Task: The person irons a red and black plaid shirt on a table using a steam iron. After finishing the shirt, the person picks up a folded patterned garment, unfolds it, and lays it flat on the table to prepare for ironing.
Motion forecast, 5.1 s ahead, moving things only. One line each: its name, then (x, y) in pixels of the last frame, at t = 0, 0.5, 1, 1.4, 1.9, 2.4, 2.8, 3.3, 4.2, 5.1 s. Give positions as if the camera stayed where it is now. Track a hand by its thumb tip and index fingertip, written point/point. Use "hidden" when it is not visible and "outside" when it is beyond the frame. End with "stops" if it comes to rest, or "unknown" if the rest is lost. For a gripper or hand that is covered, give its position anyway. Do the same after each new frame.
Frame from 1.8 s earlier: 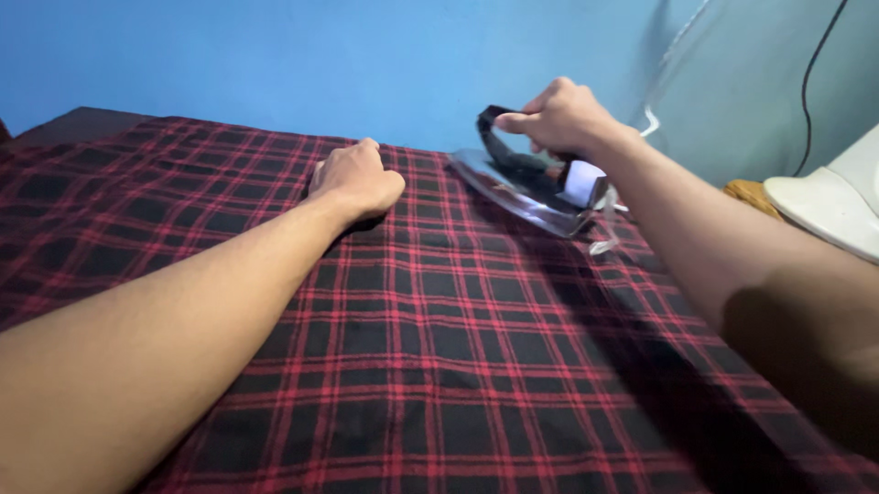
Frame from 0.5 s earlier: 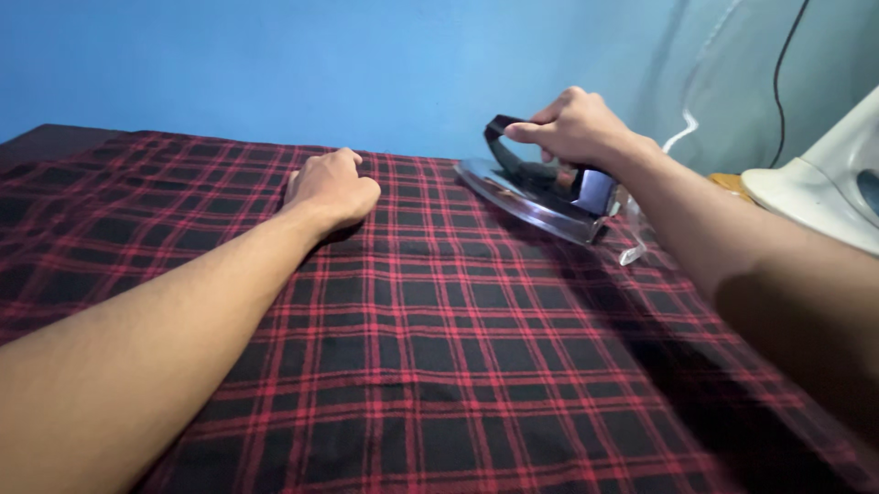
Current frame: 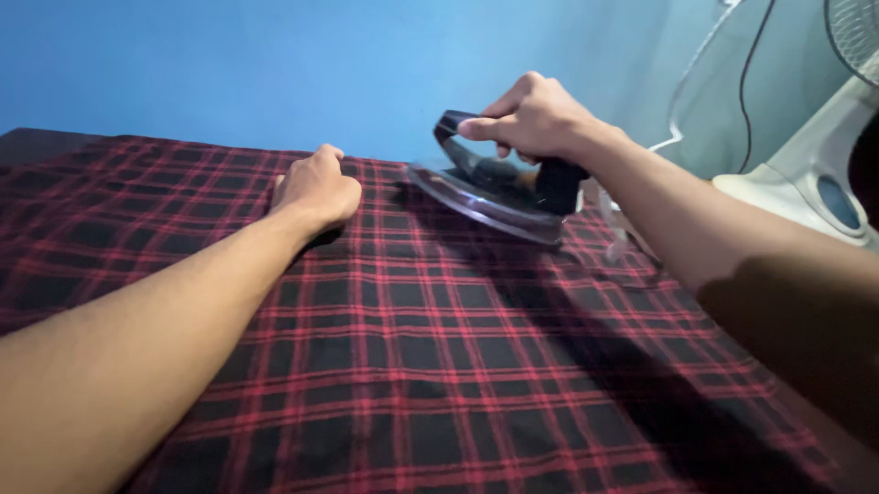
chrome iron with black handle: (497, 187) (512, 192) (511, 190) (453, 194) (566, 195) (484, 176) (328, 182) (273, 162) (274, 154) (493, 183)
left hand: (340, 184)/(335, 150) (345, 190)/(339, 161) (338, 162)/(333, 162) (347, 153)/(335, 161) (356, 188)/(340, 164) (268, 174)/(273, 152) (156, 187)/(162, 164) (140, 191)/(139, 161) (109, 186)/(128, 154) (337, 183)/(327, 180)
right hand: (468, 131)/(480, 131) (480, 136)/(497, 142) (484, 138)/(498, 134) (414, 137)/(431, 141) (538, 141)/(565, 142) (446, 116)/(462, 119) (265, 126)/(289, 125) (208, 96)/(248, 99) (200, 93)/(245, 104) (460, 125)/(484, 138)

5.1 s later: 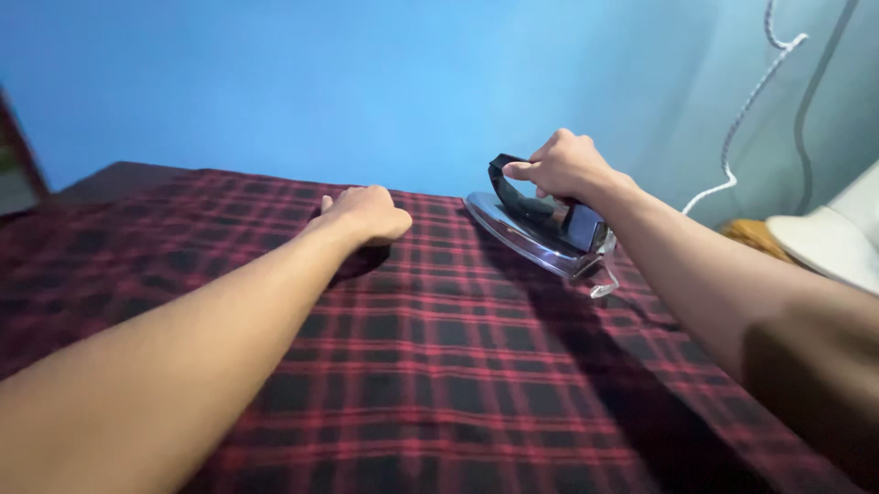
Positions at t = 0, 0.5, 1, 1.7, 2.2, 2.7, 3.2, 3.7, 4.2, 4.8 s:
chrome iron with black handle: (538, 225) (610, 232) (593, 232) (568, 221) (525, 283) (444, 276) (272, 279) (231, 288) (220, 291) (70, 323)
red and black plaid shirt: (412, 343) (412, 343) (412, 343) (412, 343) (412, 343) (412, 343) (412, 343) (412, 343) (363, 359) (379, 350)
left hand: (391, 221)/(380, 217) (458, 226)/(441, 199) (451, 229)/(447, 213) (397, 231)/(405, 213) (387, 238)/(382, 213) (316, 223)/(335, 207) (158, 230)/(183, 213) (103, 244)/(134, 226) (26, 248)/outside outside
right hand: (508, 170)/(530, 182) (589, 178)/(625, 179) (582, 183)/(606, 187) (539, 163)/(570, 184) (501, 239)/(530, 256) (394, 220)/(426, 241) (174, 222)/(235, 237) (105, 219)/(186, 227) (106, 232)/(181, 241) outside/(39, 283)

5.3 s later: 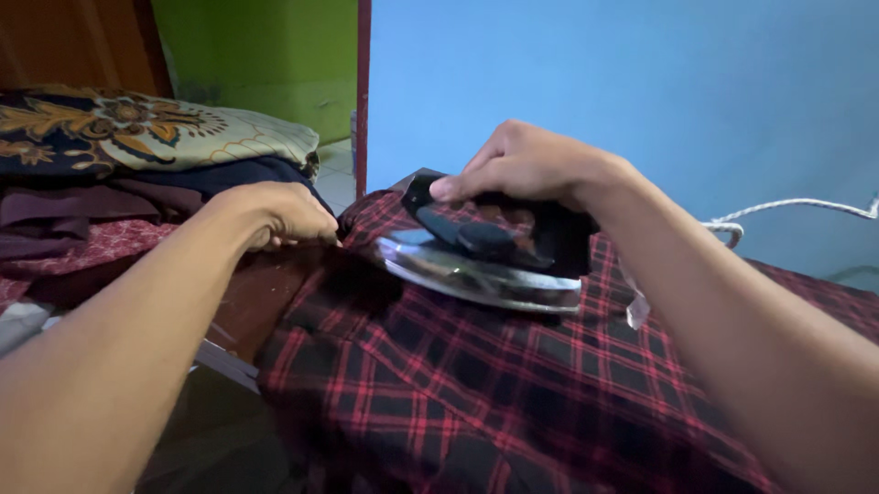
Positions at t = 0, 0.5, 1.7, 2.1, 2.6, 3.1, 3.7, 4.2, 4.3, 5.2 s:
chrome iron with black handle: (488, 254) (468, 266) (497, 238) (528, 233) (648, 269) (780, 305) (786, 298) (782, 297) (791, 298) (786, 293)
left hand: (332, 238)/(311, 240) (348, 245)/(324, 243) (396, 180)/(410, 164) (411, 197)/(411, 193) (493, 221)/(480, 205) (601, 256)/(574, 231) (672, 268)/(648, 236) (674, 269)/(649, 238) stops
right hand: (439, 195)/(473, 214) (428, 210)/(449, 228) (450, 175)/(481, 197) (491, 165)/(521, 193) (602, 208)/(620, 223) (744, 236)/(777, 265) (759, 225)/(789, 256) (764, 231)/(795, 261) (771, 235)/(801, 263) (765, 231)/(795, 255)

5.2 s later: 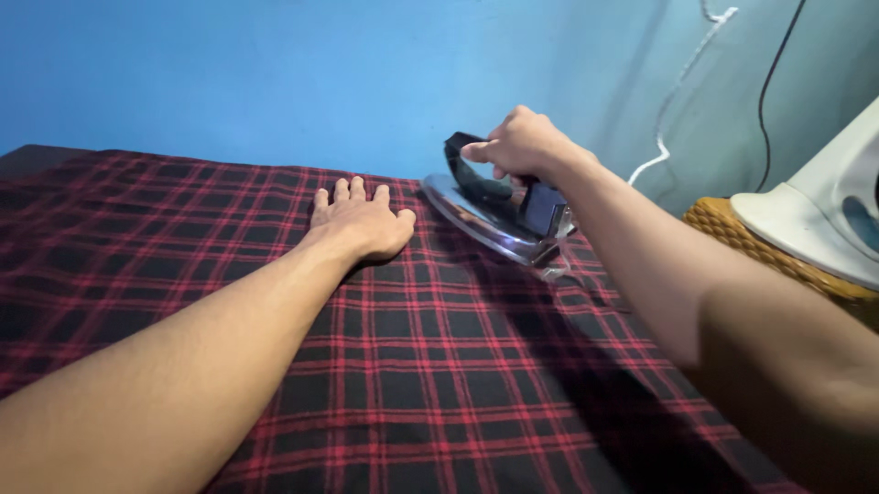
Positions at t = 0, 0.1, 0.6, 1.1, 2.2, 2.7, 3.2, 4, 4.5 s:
chrome iron with black handle: (497, 209) (506, 207) (549, 209) (546, 211) (550, 205) (534, 200) (474, 208) stops
right hand: (467, 152)/(497, 169) (482, 151)/(510, 165) (530, 161)/(565, 153) (520, 154)/(550, 148) (522, 143)/(561, 154) (503, 137)/(531, 158) (431, 143)/(467, 163) (446, 145)/(478, 161) (445, 143)/(477, 158)

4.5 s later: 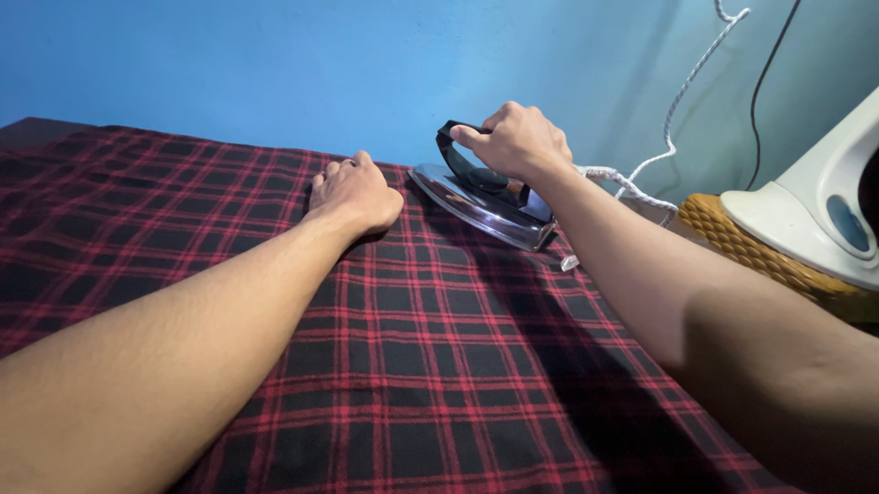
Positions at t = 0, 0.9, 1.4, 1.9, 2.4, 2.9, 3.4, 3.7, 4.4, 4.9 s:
chrome iron with black handle: (485, 195) (495, 185) (495, 185) (495, 185) (495, 185) (482, 173) (531, 185) (572, 168) (531, 186) (544, 187)
red and black plaid shirt: (363, 316) (310, 313) (308, 307) (302, 309) (300, 309) (342, 292) stops
left hand: (385, 194)/(354, 161) (247, 186)/(222, 155) (253, 183)/(232, 153) (252, 181)/(230, 151) (226, 170)/(223, 169) (260, 173)/(262, 170) (458, 215)/(465, 200) (509, 238)/(488, 199) (487, 206)/(433, 155) (486, 212)/(447, 206)
right hand: (453, 131)/(483, 148) (329, 210)/(372, 174) unknown

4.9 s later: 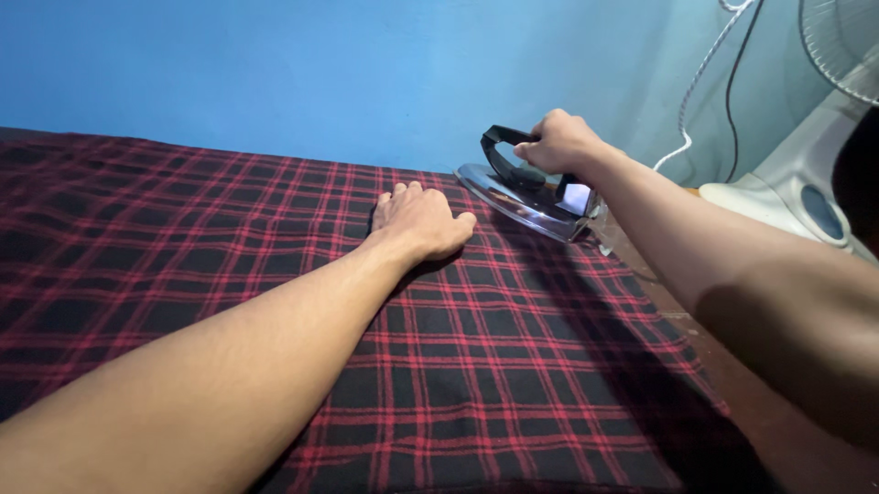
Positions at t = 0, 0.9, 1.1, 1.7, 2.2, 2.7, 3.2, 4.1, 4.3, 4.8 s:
chrome iron with black handle: (529, 189) (533, 189) (532, 184) (546, 252) (569, 317) (395, 266) (124, 306) (73, 271) (51, 268) (19, 254)
red and black plaid shirt: (336, 309) (336, 309) (336, 309) (336, 309) (336, 309) (336, 309) (336, 309) (225, 347) (211, 347) (260, 335)
left hand: (469, 219)/(431, 214) (448, 207)/(439, 208) (418, 182)/(417, 188) (388, 205)/(404, 193) (382, 235)/(379, 205) (236, 197)/(253, 171) outside/(4, 199) outside outside outside
right hand: (516, 153)/(534, 149) (519, 151)/(537, 143) (524, 140)/(540, 134) (545, 210)/(556, 217) (610, 294)/(611, 286) (373, 234)/(374, 244) (30, 284)/(79, 286) outside/(29, 227) outside/(12, 229) outside

